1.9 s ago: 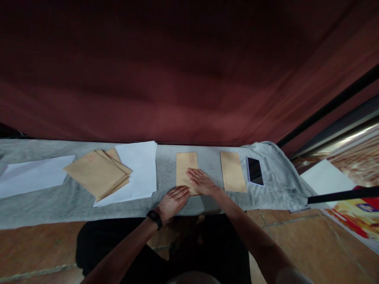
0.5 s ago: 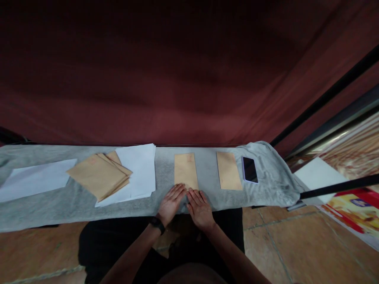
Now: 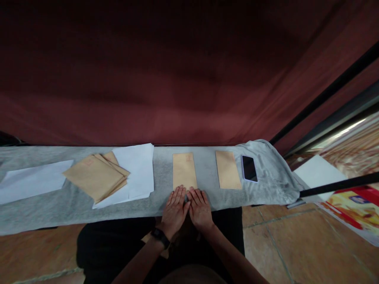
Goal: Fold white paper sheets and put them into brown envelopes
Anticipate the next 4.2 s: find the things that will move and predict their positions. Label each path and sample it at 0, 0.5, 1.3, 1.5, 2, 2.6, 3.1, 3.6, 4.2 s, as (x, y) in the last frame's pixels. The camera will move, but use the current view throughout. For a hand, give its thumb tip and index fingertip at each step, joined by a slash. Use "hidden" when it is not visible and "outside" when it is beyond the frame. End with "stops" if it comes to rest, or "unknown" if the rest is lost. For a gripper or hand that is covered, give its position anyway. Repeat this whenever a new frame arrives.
left hand: (186, 203)/(185, 189) (193, 175)/(194, 166) (189, 192)/(191, 181) (183, 196)/(181, 184) (178, 189)/(173, 177) (187, 189)/(184, 179) (178, 192)/(181, 181) (194, 172)/(192, 163) (195, 173)/(196, 164)
right hand: (188, 205)/(187, 193) (186, 205)/(185, 193) (187, 205)/(186, 195) (187, 205)/(185, 195) (187, 203)/(186, 192) (192, 188)/(189, 194) (196, 199)/(192, 192) stops

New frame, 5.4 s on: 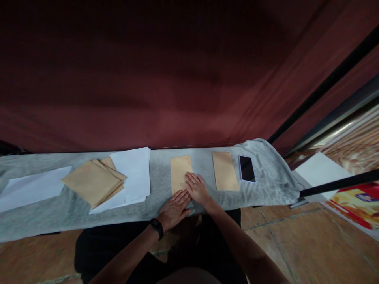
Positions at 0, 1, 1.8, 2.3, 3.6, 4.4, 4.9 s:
left hand: (191, 211)/(194, 197) (192, 213)/(195, 196) (191, 212)/(191, 199) (185, 215)/(185, 199) (187, 198)/(186, 184) (192, 176)/(193, 167) (193, 190)/(195, 180)
right hand: (187, 185)/(184, 177) (174, 173)/(173, 166) (187, 193)/(186, 182) (191, 209)/(192, 195) stops

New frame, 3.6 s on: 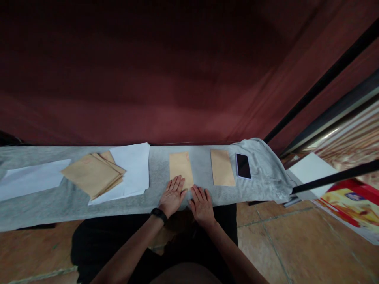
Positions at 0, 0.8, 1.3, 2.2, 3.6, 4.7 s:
brown envelope: (181, 171) (181, 171) (181, 172) (181, 172) (186, 180) (185, 180)
left hand: (185, 192)/(185, 180) (190, 172)/(192, 164) (191, 185)/(193, 175) (186, 197)/(191, 189) (177, 193)/(175, 196) (176, 193)/(175, 195)
right hand: (190, 202)/(191, 189) (189, 202)/(190, 189) (189, 202)/(190, 190) (197, 192)/(193, 185) (179, 193)/(177, 184) (178, 189)/(177, 179)

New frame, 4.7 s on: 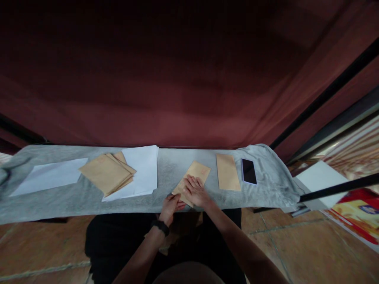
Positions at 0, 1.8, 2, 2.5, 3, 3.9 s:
brown envelope: (191, 182) (193, 181) (197, 181) (195, 181) (194, 180) (210, 173)
left hand: (183, 194)/(182, 196) (192, 196)/(189, 186) (189, 192)/(185, 181) (201, 185)/(202, 177) (204, 196)/(208, 186) (191, 203)/(194, 191)
right hand: (185, 191)/(184, 181) (200, 196)/(203, 200) (201, 197)/(205, 202) (200, 198)/(200, 202) (201, 197)/(202, 203) (213, 191)/(214, 198)

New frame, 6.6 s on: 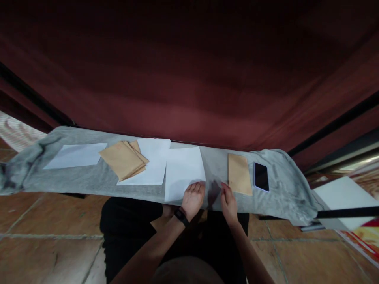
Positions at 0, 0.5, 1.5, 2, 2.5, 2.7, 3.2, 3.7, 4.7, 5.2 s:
white paper sheet: (185, 173) (191, 175) (197, 172) stops
left hand: (203, 191)/(206, 186) (207, 202)/(210, 195) unknown
right hand: (223, 193)/(220, 184) (211, 184)/(209, 183) (216, 183)/(215, 183) (216, 184)/(214, 183) (217, 183)/(214, 182) (216, 182)/(214, 183) (201, 169)/(199, 163) (198, 161)/(198, 155) (201, 167)/(203, 159) (200, 179)/(203, 169)

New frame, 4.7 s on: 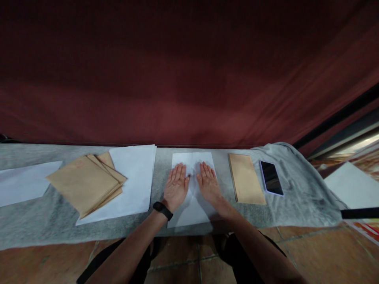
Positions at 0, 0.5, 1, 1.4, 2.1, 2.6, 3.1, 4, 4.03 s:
left hand: (186, 180)/(184, 167) (188, 196)/(185, 180) (195, 209)/(197, 193) (189, 205)/(190, 189) (192, 179)/(192, 168) (190, 171)/(190, 161) (183, 168)/(178, 158) (186, 191)/(186, 178) (186, 192)/(187, 179)
right hand: (199, 176)/(200, 165) (199, 193)/(202, 178) (199, 197)/(198, 182) (203, 189)/(203, 176) (194, 173)/(193, 164) (194, 167)/(194, 158) (201, 166)/(205, 157) unknown

